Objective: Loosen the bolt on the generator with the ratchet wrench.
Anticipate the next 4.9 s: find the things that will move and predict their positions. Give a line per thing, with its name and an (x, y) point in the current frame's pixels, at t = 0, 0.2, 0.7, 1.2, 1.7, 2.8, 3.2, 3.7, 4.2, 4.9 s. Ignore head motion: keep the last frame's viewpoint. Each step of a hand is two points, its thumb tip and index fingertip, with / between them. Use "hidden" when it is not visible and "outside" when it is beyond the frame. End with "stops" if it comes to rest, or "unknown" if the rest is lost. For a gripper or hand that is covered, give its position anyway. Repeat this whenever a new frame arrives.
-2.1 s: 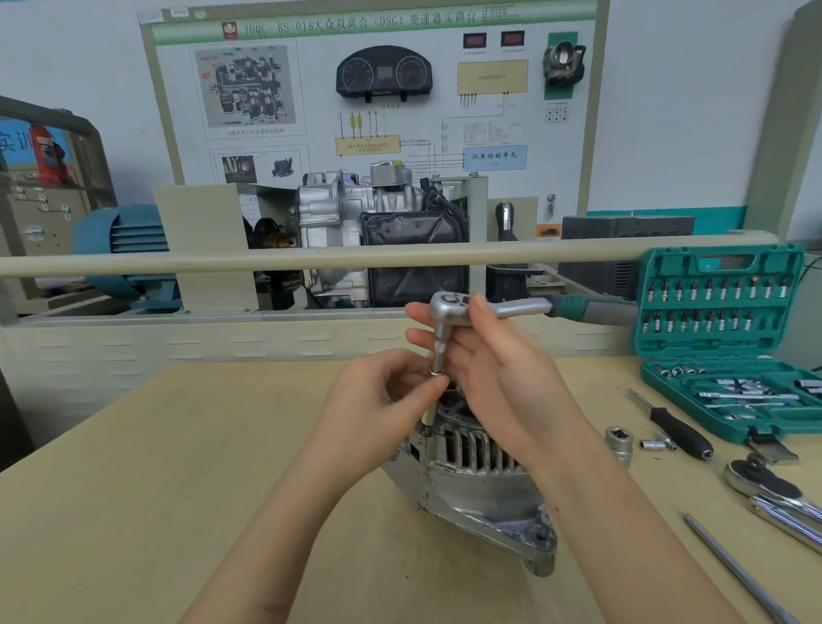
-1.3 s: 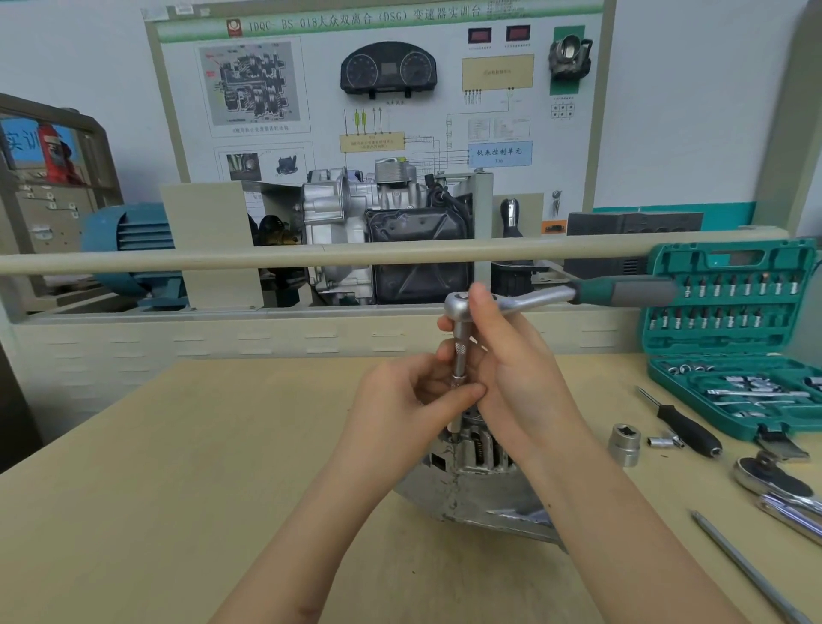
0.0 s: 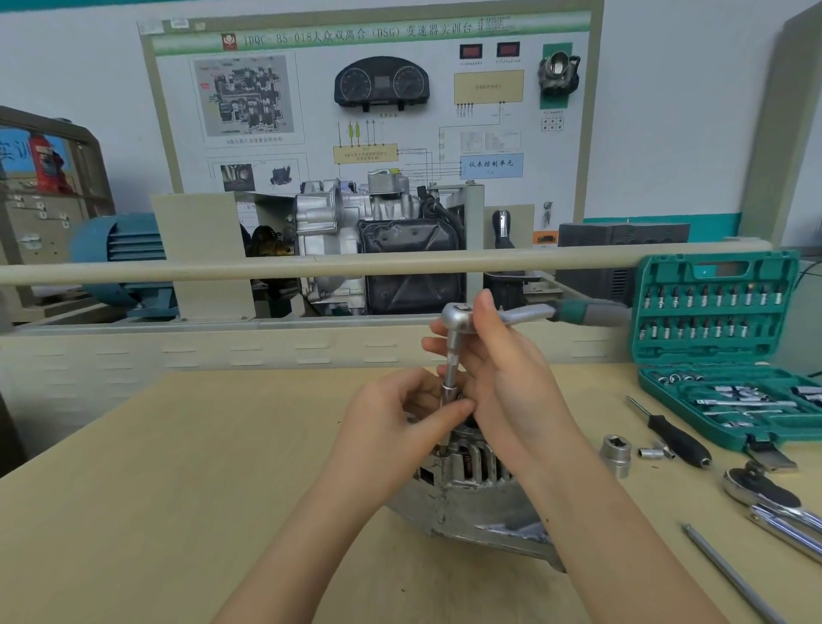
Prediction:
ratchet wrench with green-grey handle and socket extension: (509, 316) (501, 311) (497, 309) (495, 310) (508, 314) (458, 308) (444, 312) (446, 304) (440, 301) (419, 314)
silver generator (alternator): (470, 484) (467, 485) (470, 483) (468, 484) (467, 483) (464, 459) stops
left hand: (473, 398)/(467, 402) (465, 397)/(478, 394) (470, 392)/(475, 393) (464, 390)/(469, 400) (457, 394)/(468, 384) (435, 382)/(422, 372) (437, 371)/(394, 407) (434, 385)/(422, 400) (429, 382)/(428, 395) (430, 380)/(407, 393)
right hand: (479, 295)/(435, 315) (478, 297)/(431, 320) (468, 301)/(426, 324) (468, 305)/(423, 325) (487, 296)/(438, 316) (396, 327)/(397, 315) (391, 327)/(417, 334) (414, 324)/(377, 307) (407, 328)/(407, 322) (388, 327)/(413, 311)

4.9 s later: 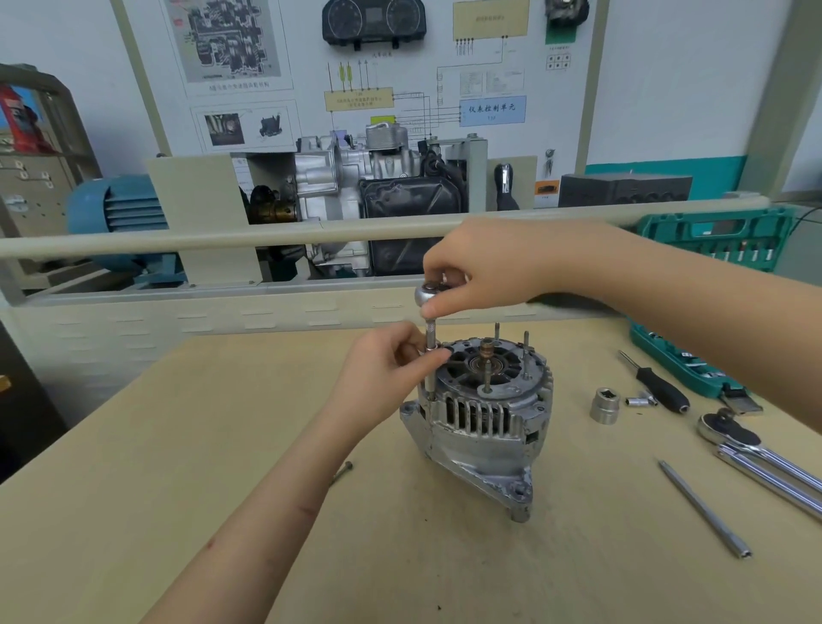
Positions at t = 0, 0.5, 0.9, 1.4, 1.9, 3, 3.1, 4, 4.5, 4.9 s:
ratchet wrench with green-grey handle and socket extension: (437, 293) (427, 294) (426, 288) (434, 291) (449, 292) (458, 293) (456, 294) (457, 292) (455, 297) (445, 301)
left hand: (447, 351)/(427, 363) (443, 343)/(421, 359) (439, 349)/(444, 344) (456, 357)/(446, 360) (466, 356)/(444, 360) (466, 362)/(469, 353) (467, 363)/(460, 357) (461, 359)/(466, 351) (469, 359)/(469, 363) (471, 361)/(456, 371)
right hand: (411, 309)/(431, 290) (397, 309)/(424, 289) (408, 303)/(408, 288) (415, 306)/(428, 289) (424, 306)/(445, 291) (440, 307)/(429, 296) (438, 309)/(425, 294) (432, 307)/(436, 292) (431, 313)/(425, 297) (421, 317)/(394, 279)

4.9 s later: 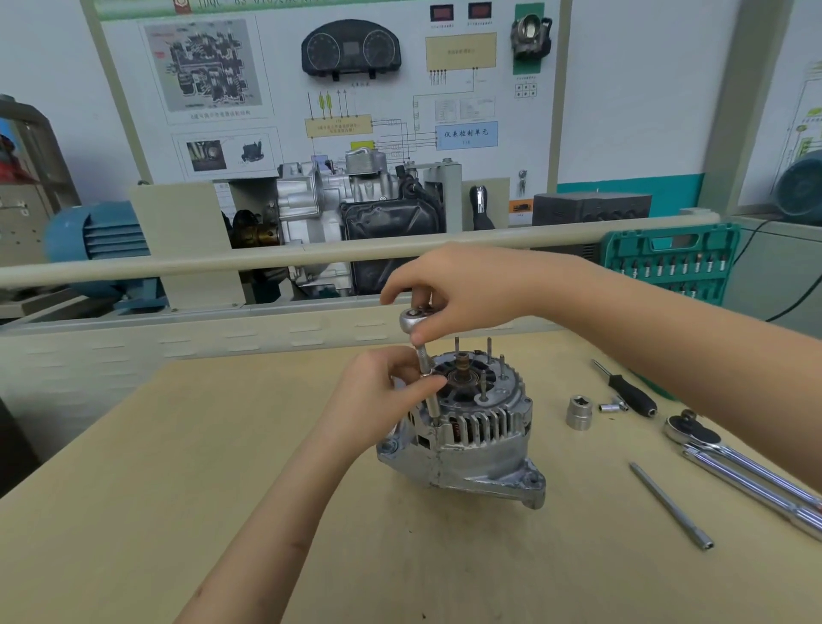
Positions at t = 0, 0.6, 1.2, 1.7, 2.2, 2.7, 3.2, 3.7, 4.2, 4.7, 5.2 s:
ratchet wrench with green-grey handle and socket extension: (420, 318) (422, 314) (423, 311) (416, 314) (467, 301) (482, 328) (483, 315) (530, 284) (533, 281) (533, 285) (538, 343)
silver generator (alternator): (464, 426) (460, 430) (461, 430) (461, 426) (454, 432) (445, 421) (454, 418) (459, 422) stops
left hand: (447, 374)/(433, 384) (433, 378)/(431, 372) (434, 369)/(425, 371) (440, 372)/(446, 370) (427, 374)/(428, 388) (420, 366)/(430, 369) (416, 353)/(423, 348) (410, 375)/(407, 381) (322, 443)/(321, 447) (326, 466)/(320, 469) (351, 364)/(370, 383)
right hand: (397, 334)/(371, 299) (398, 335)/(393, 314) (399, 327)/(396, 313) (393, 322)/(381, 311) (375, 307)/(366, 294) (412, 326)/(404, 309) (452, 315)/(451, 284) (506, 280)/(503, 263) (512, 277)/(508, 260) (511, 280)/(507, 262) (531, 298)/(517, 332)

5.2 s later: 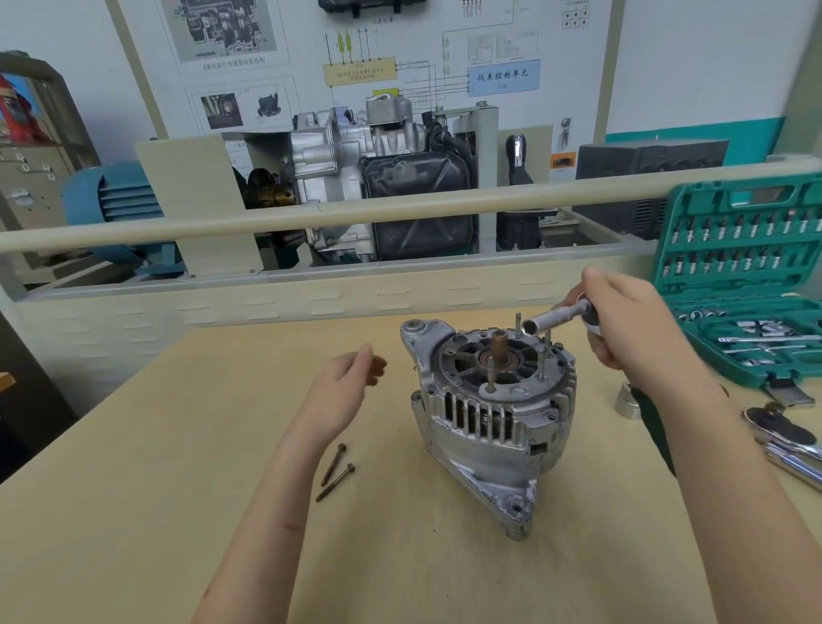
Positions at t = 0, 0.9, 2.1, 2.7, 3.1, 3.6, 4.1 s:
ratchet wrench with green-grey handle and socket extension: (595, 322) (619, 342) (614, 395) (614, 442) (638, 432) (523, 352) (454, 357)
silver generator (alternator): (496, 417) (499, 401) (510, 406) (492, 445) (482, 455) stops
left hand: (368, 341)/(390, 362) (442, 338)/(438, 336) (438, 351)/(462, 361) (417, 368)/(449, 388) (370, 392)/(406, 382) (389, 398)/(427, 390) (391, 403)/(425, 416)
right hand: (589, 265)/(568, 308) (578, 294)/(582, 334) (572, 334)/(589, 368) (567, 365)/(576, 404) (587, 376)/(600, 431) (440, 332)/(475, 357) (365, 384)/(423, 384)

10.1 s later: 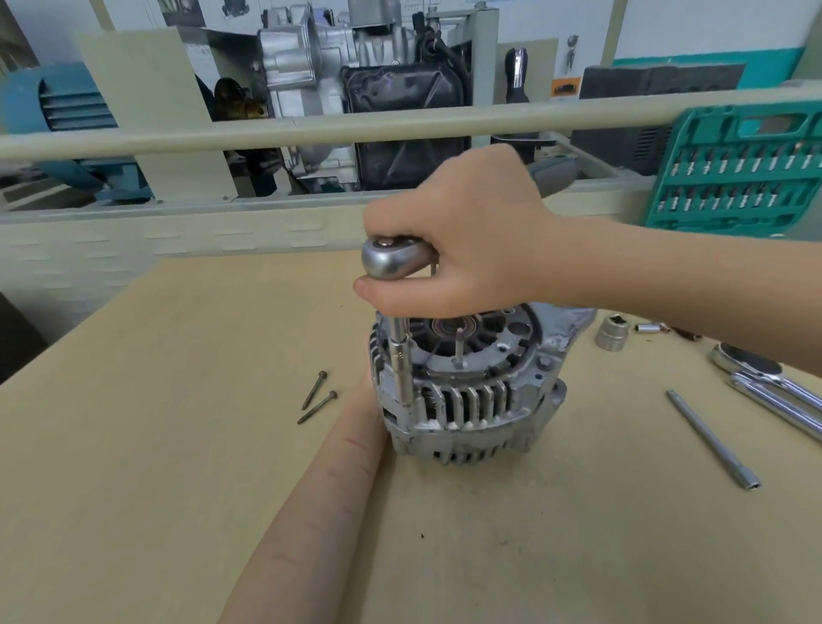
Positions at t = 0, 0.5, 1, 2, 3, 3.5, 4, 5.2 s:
ratchet wrench with green-grey handle and socket extension: (408, 255) (372, 248) (439, 262) (446, 255) (427, 241) (427, 240) (407, 234) (420, 364)
silver generator (alternator): hidden (460, 365) (454, 394) (461, 387) (460, 386) (460, 385) (457, 386) (462, 391)
right hand: (353, 264)/(426, 250) (327, 265)/(376, 245) (369, 285)/(418, 271) (405, 292)/(409, 261) (379, 287)/(373, 288) (379, 289)/(391, 290) (362, 277)/(351, 260) (281, 303)/(316, 288)

